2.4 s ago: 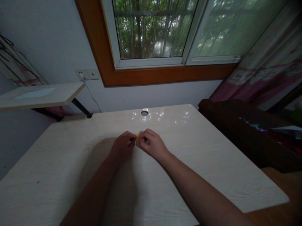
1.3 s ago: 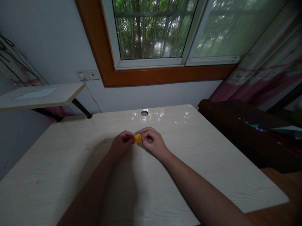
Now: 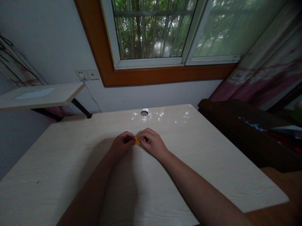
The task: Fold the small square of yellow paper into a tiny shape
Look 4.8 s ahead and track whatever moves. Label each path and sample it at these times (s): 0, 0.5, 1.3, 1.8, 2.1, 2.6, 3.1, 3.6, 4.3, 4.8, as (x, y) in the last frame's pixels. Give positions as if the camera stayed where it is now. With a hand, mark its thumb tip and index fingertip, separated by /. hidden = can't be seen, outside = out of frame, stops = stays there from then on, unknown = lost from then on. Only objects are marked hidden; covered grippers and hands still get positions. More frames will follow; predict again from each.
right hand: (140, 140)/(138, 140) (140, 139)/(139, 139) (141, 139)/(139, 138) (140, 141)/(135, 140) (142, 143)/(137, 142) (143, 142)/(141, 142) (142, 138)/(142, 137) (139, 138)/(140, 132) (140, 141)/(140, 137) (140, 139)/(138, 137)

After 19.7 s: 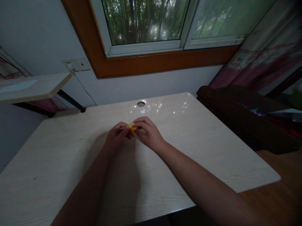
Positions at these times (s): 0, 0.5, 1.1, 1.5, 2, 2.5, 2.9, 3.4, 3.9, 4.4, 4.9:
left hand: (129, 128)/(130, 129) (130, 130)/(130, 131) (132, 131)/(131, 132) (132, 132)/(132, 132) (128, 129)/(132, 127) (133, 135)/(135, 131) (132, 132)/(133, 129) stops
right hand: (136, 130)/(133, 128) (136, 132)/(132, 131) (136, 129)/(137, 121) (135, 131)/(134, 129) (136, 130)/(137, 129) (138, 128)/(139, 127) (138, 128)/(138, 127) (136, 129)/(135, 128) (137, 128)/(135, 129) (137, 129)/(133, 131) (138, 129)/(133, 131)

